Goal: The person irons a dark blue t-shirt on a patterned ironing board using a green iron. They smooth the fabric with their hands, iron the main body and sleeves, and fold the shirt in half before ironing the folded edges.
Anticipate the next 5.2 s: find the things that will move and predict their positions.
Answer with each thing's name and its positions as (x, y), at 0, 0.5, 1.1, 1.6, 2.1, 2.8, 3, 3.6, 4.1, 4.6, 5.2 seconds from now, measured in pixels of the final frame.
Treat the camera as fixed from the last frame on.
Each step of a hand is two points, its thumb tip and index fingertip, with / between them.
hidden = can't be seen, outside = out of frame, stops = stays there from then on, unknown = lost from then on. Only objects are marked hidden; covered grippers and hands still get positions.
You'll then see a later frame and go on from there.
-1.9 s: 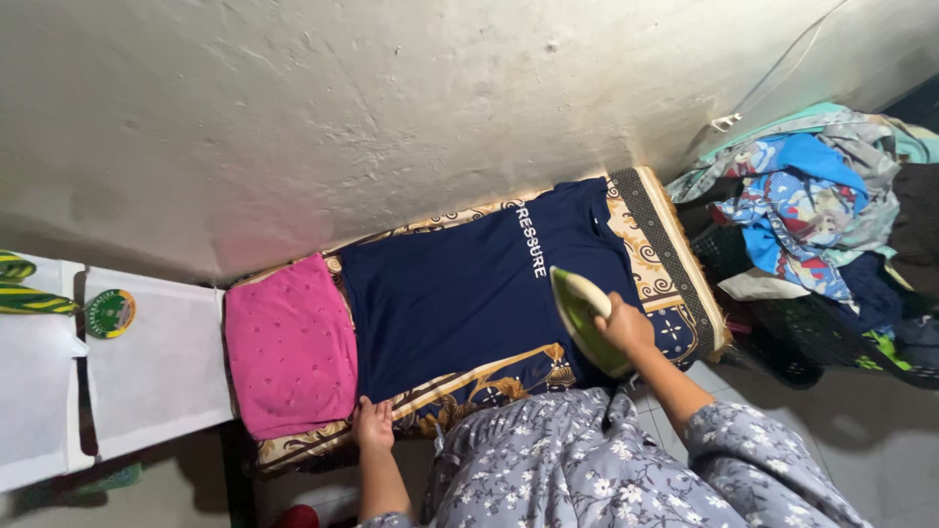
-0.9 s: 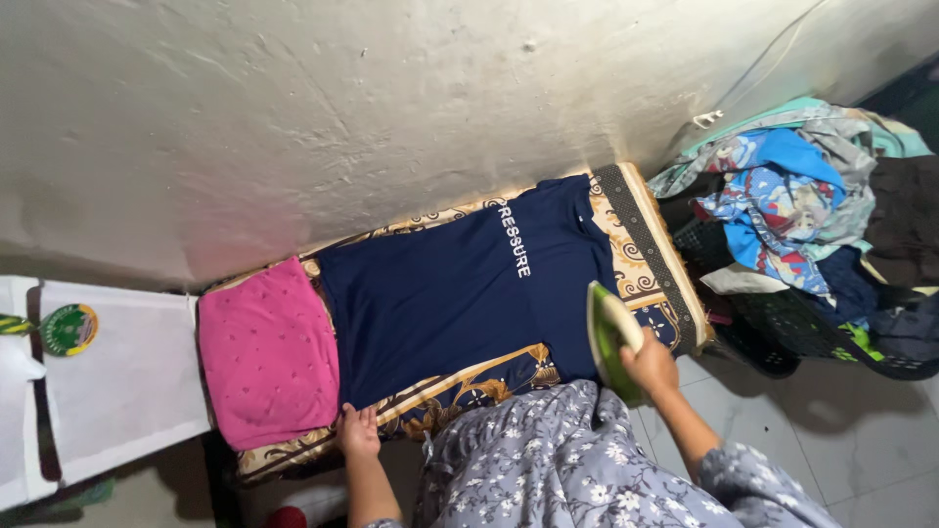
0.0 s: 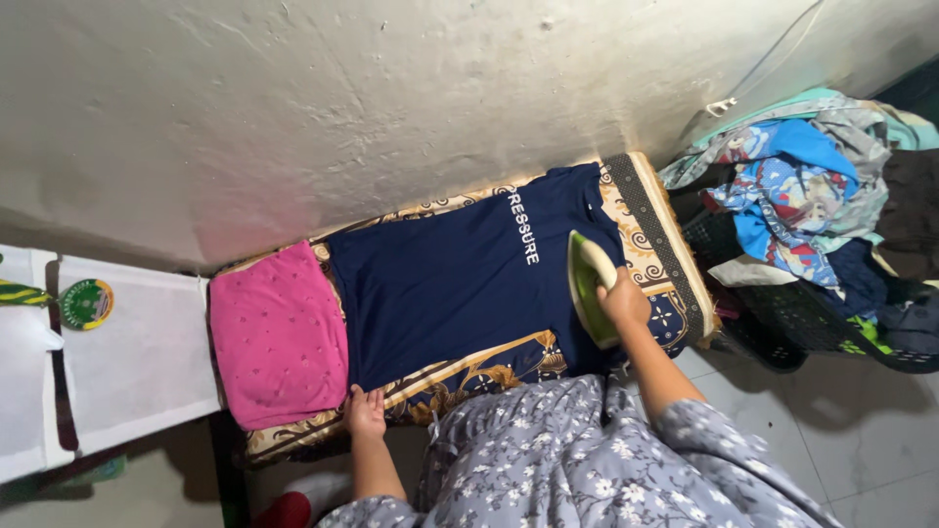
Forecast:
dark blue t-shirt: (469, 283) (469, 283) (469, 283) (476, 283) (509, 371) (516, 456) (494, 405) (491, 321) (491, 324) stops
green and cream iron: (596, 286) (650, 306) (672, 298) stops
left hand: (352, 377)/(353, 378) (355, 374)/(345, 375) (361, 391)/(356, 367) (342, 388)/(343, 372) (262, 516)/(258, 510) (216, 461)/(212, 453) (270, 384)/(273, 389) (321, 281)/(318, 285) (362, 322)/(341, 325) (400, 414)/(363, 397) (371, 429)/(352, 417)
right hand: (599, 289)/(616, 280) (657, 307)/(677, 294) (625, 318)/(644, 296) (629, 315)/(629, 319) (819, 353)/(804, 350) (814, 306)/(804, 265) (717, 265)/(709, 224) (626, 192)/(624, 168) (608, 304)/(626, 293) (590, 362)/(625, 348) (618, 368)/(635, 350)

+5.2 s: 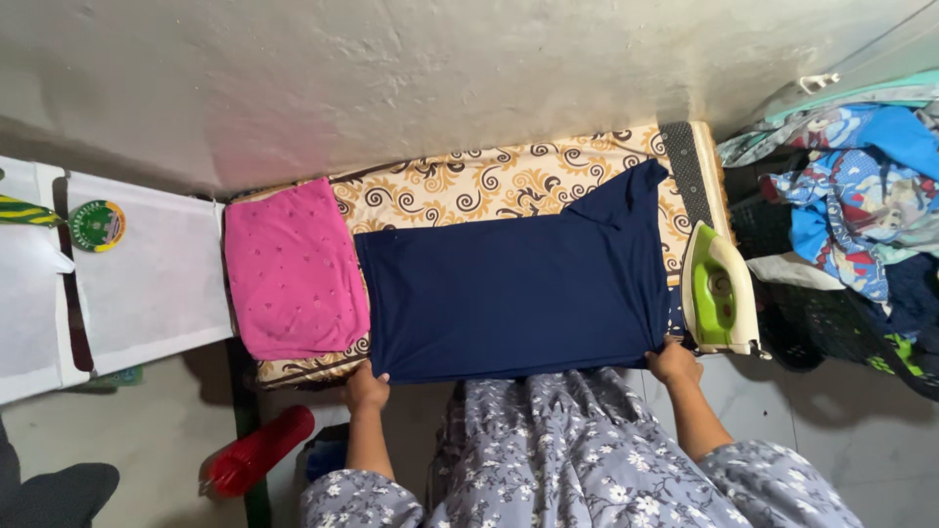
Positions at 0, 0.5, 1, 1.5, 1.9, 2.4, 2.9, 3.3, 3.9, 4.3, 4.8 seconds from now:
left hand: (384, 374)/(367, 360) (469, 274)/(463, 269) (590, 168)/(594, 181) (571, 246)/(563, 213) (465, 287)/(443, 262) (402, 312)/(368, 300) (392, 338)/(376, 338) (373, 337)/(357, 332) (450, 304)/(429, 274) (486, 304)/(487, 260) (478, 306)/(466, 260)
right hand: (642, 351)/(662, 335) (635, 267)/(646, 263) (646, 154)/(643, 159) (614, 249)/(628, 218) (611, 265)/(632, 233) (638, 302)/(659, 283) (651, 312)/(669, 319) (660, 313)/(677, 317) (667, 263)/(677, 259) (663, 247)/(670, 248) (697, 252)/(734, 233)

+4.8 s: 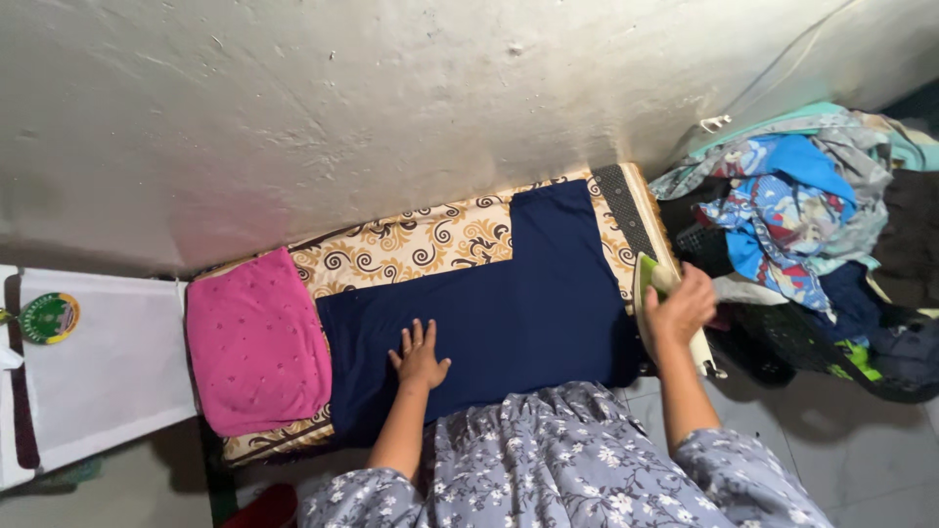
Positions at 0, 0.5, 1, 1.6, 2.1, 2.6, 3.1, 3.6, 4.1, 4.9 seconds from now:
green and cream iron: (663, 308) (689, 298) (610, 316) (616, 316) (597, 288) (596, 251) (583, 252) (563, 259) (554, 267) (549, 262)
left hand: (448, 364)/(432, 320) (438, 380)/(410, 332) (444, 385)/(419, 341) (468, 389)/(436, 348) stops
right hand: (647, 290)/(676, 269) (691, 293)/(714, 287) (612, 306)/(634, 300) (616, 307)/(638, 303) (606, 292)/(614, 269) (598, 241)/(614, 232) (586, 240)/(601, 229) (567, 248)/(580, 233) (556, 262)/(565, 242) (550, 253)/(563, 238)

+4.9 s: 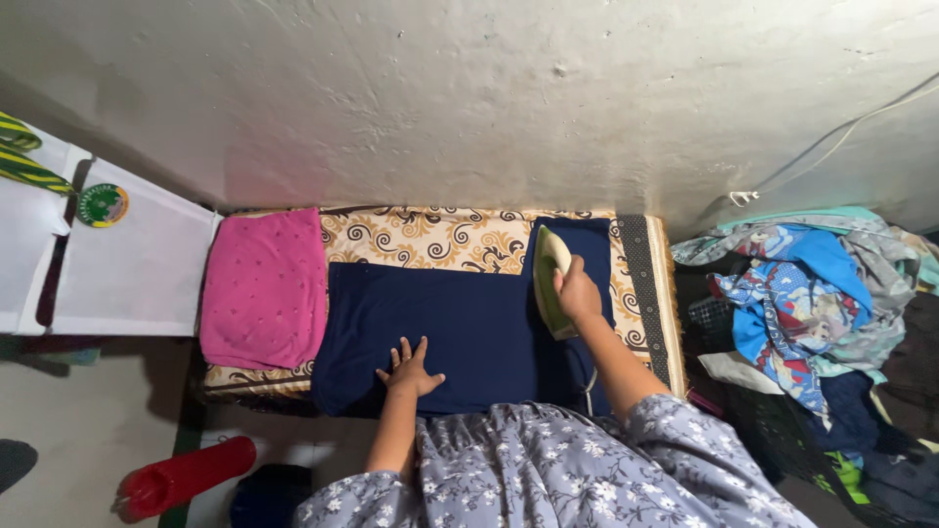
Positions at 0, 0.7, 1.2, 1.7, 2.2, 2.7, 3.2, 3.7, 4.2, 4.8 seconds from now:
green and cream iron: (555, 280) (576, 293) (605, 297) (573, 311) (535, 339) (497, 352) (481, 323) (466, 294) (437, 315) (397, 294)
left hand: (442, 379)/(422, 336) (437, 378)/(414, 339) (424, 384)/(388, 351) (421, 386)/(389, 353) (406, 380)/(366, 360) (406, 385)/(363, 361) (404, 383)/(363, 358) (361, 332)/(349, 326) (356, 280)/(335, 275) (348, 270)/(339, 271)
right hand: (557, 271)/(573, 260) (580, 287)/(597, 277) (610, 287)/(629, 281) (579, 307)/(594, 294) (545, 343)/(551, 319) (504, 360)/(504, 334) (482, 323)/(489, 299) (465, 289)/(479, 271) (441, 319)/(453, 300) (400, 297)/(410, 278)

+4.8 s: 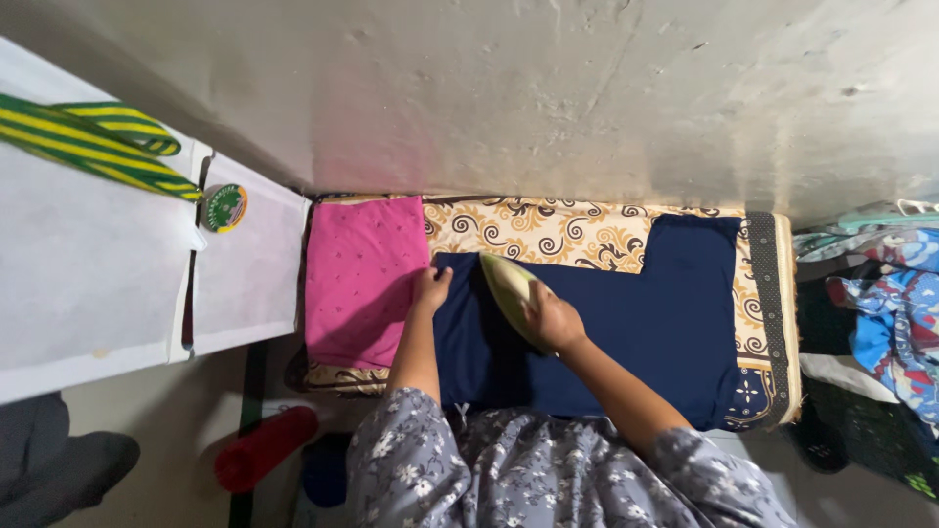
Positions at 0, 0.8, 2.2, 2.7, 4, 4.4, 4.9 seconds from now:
green and cream iron: (518, 301) (493, 318) (530, 382) (623, 377) (605, 379) (711, 342) (705, 338)
left hand: (453, 265)/(439, 264) (445, 338)/(434, 340) (438, 355)/(429, 352) (433, 352)/(426, 351) (533, 395)/(509, 359) stops
right hand: (522, 305)/(533, 285) (489, 324)/(496, 304) (544, 394)/(541, 372) (629, 390)/(640, 372) (619, 381)/(615, 372) (724, 348)/(738, 338) (720, 342)/(735, 333)

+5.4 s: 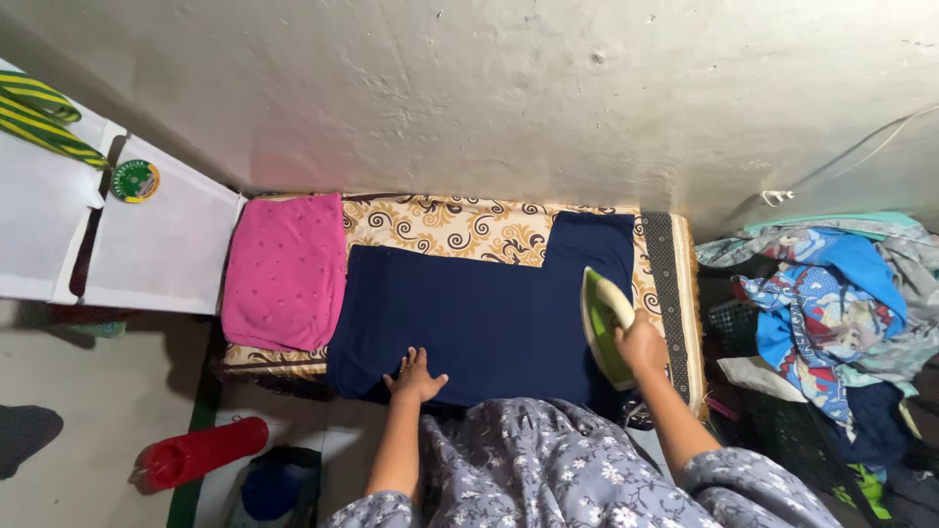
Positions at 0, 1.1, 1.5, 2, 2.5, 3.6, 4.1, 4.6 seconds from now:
green and cream iron: (610, 326) (547, 329) (516, 301) (482, 308) (438, 308) (382, 311) (386, 324) (377, 301)
left hand: (446, 378)/(420, 347) (418, 368)/(397, 338) (403, 375)/(381, 342) (392, 376)/(378, 339) (385, 376)/(377, 338) (354, 382)/(336, 345) stops
right hand: (618, 328)/(639, 318) (551, 324)/(572, 323) (514, 296)/(533, 294) (481, 305)/(500, 301) (437, 303)/(456, 296) (372, 317)/(384, 298) (376, 327)/(385, 314) (365, 298)/(375, 288)

